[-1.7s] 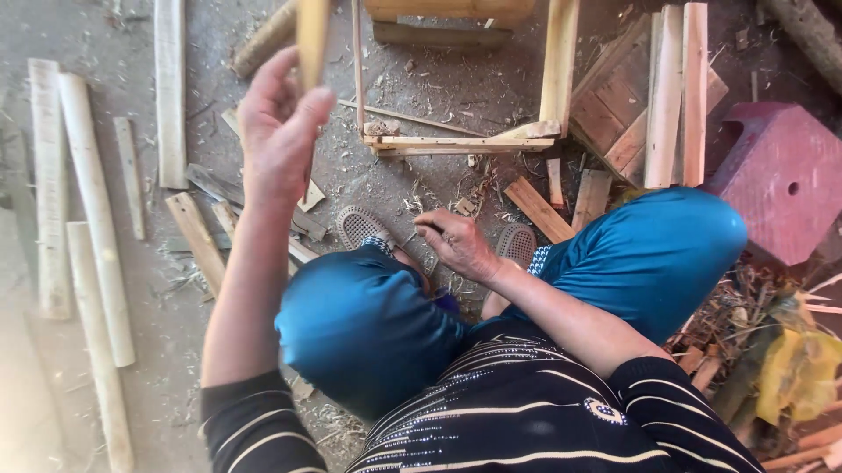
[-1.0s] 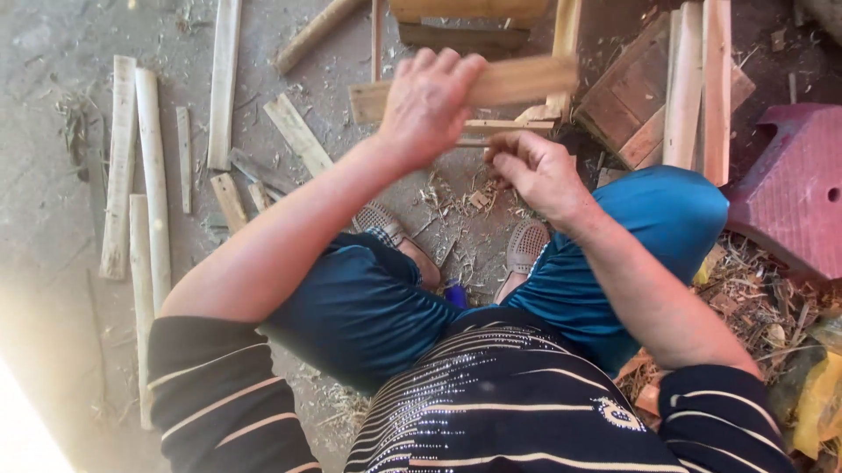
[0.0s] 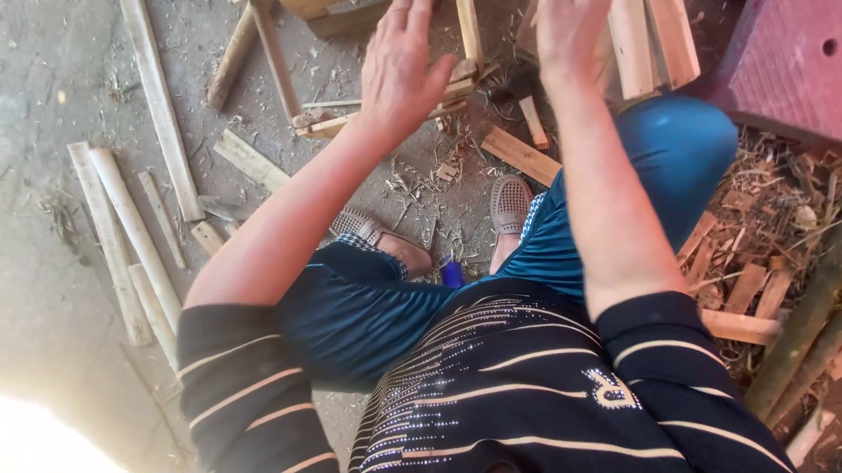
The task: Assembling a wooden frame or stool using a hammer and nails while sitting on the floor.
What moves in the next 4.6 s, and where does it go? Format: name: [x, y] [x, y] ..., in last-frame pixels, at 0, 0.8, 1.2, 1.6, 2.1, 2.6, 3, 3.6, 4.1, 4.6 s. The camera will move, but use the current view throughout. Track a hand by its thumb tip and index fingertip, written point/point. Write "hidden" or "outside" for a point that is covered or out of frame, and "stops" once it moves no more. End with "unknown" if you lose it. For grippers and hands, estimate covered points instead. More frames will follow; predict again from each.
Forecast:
short orange-brown wooden slat: [406, 8] outside [450, 19] [448, 37] [508, 11] [795, 83] [571, 175] [609, 160] stops
weathered pale wooden slat with nail holes: [580, 130] [580, 130] [580, 130] [580, 130] [580, 130] [580, 130] [580, 130] [580, 130] [559, 132] [515, 142]
left hand: [449, 56]/outside [488, 48]/[467, 21] [473, 26]/[441, 16] [469, 30]/[438, 23] [449, 49]/outside [307, 123]/[271, 62] [272, 143]/[235, 90] [232, 159]/[195, 110] [233, 150]/[194, 102] [382, 111]/[401, 63]
right hand: outside [457, 54]/[453, 41] [455, 53]/[451, 47] [456, 53]/[455, 44] [502, 14]/[515, 7] [768, 92]/[835, 38] [585, 214]/[599, 184] [553, 200]/[571, 167] [596, 169]/[564, 173] [593, 210]/[532, 216]

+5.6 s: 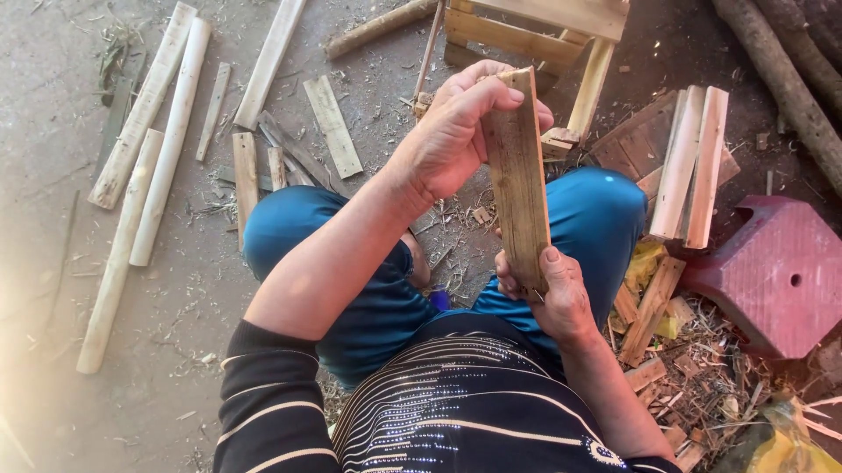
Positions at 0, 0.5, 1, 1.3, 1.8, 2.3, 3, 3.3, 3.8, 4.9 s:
weathered pale wooden slat with nail holes: [518, 184] [515, 186] [637, 118] [655, 98] [561, 112] [542, 102] [521, 100] [529, 118] [518, 127] [555, 113]
partly assembled wooden frame: [520, 63] [520, 63] [520, 63] [520, 63] [520, 63] [520, 63] [520, 63] [520, 63] [520, 63] [512, 90]
left hand: [511, 93]/[515, 83] [518, 90]/[522, 84] [471, 15]/[473, 16] [458, 68]/[439, 40] [462, 133]/[453, 94] [464, 145]/[457, 103] [459, 148]/[452, 102] [458, 149]/[452, 104] [458, 148]/[454, 103] [457, 142]/[456, 96]
right hand: [554, 246]/[504, 237] [549, 241]/[493, 225] [646, 178]/[583, 155] [678, 99]/[646, 105] [581, 127]/[565, 135] [576, 121]/[558, 125] [556, 123]/[546, 120] [579, 118]/[547, 125] [562, 124]/[550, 121] [574, 118]/[558, 125]

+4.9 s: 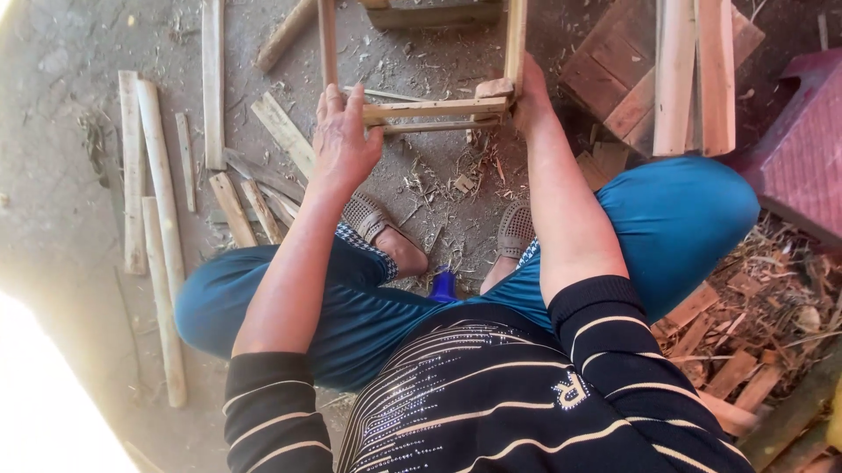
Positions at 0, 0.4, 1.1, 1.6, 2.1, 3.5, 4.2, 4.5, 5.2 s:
weathered pale wooden slat with nail holes: [518, 37] [526, 36] [536, 34] [534, 39] [538, 37] [530, 29] [543, 46] [544, 41] [370, 35]
partly assembled wooden frame: [421, 50] [421, 57] [428, 59] [428, 62] [431, 64] [426, 61] [440, 77] [439, 70] [432, 3]
left hand: [376, 131]/[356, 84] [371, 132]/[352, 83] [367, 129]/[349, 81] [364, 131]/[350, 81] [360, 129]/[351, 81] [359, 127]/[348, 80] [356, 129]/[350, 77] [355, 129]/[349, 78] [318, 68]/[305, 27]
right hand: [519, 47]/[505, 60] [526, 45]/[509, 56] [535, 58]/[517, 63] [520, 55]/[515, 63] [533, 59]/[518, 63] [511, 55]/[508, 57] [521, 63]/[522, 57] [539, 57]/[533, 53] [372, 65]/[395, 1]

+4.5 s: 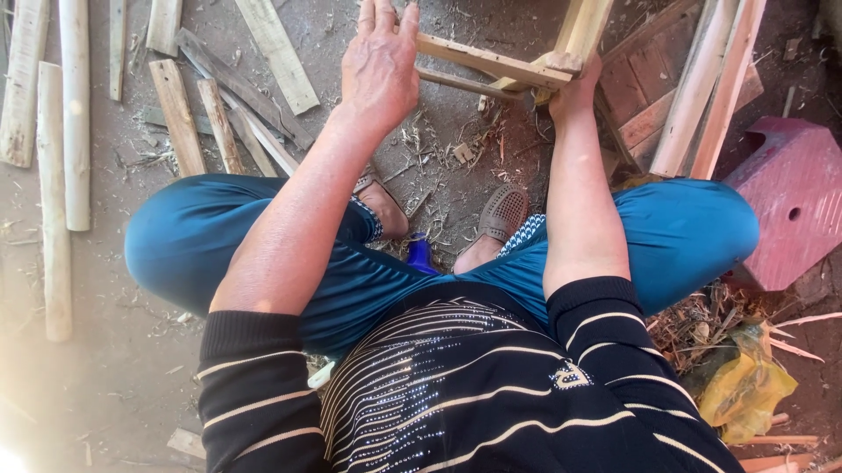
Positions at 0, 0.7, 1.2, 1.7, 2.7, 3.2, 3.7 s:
weathered pale wooden slat with nail holes: [591, 29] outside outside outside outside outside outside
partly assembled wooden frame: [487, 24] outside stops
left hand: [391, 63]/outside outside outside outside outside outside outside
right hand: [582, 45]/[574, 37] outside [306, 59]/outside [438, 20]/[443, 12] [436, 11]/[436, 13] outside outside

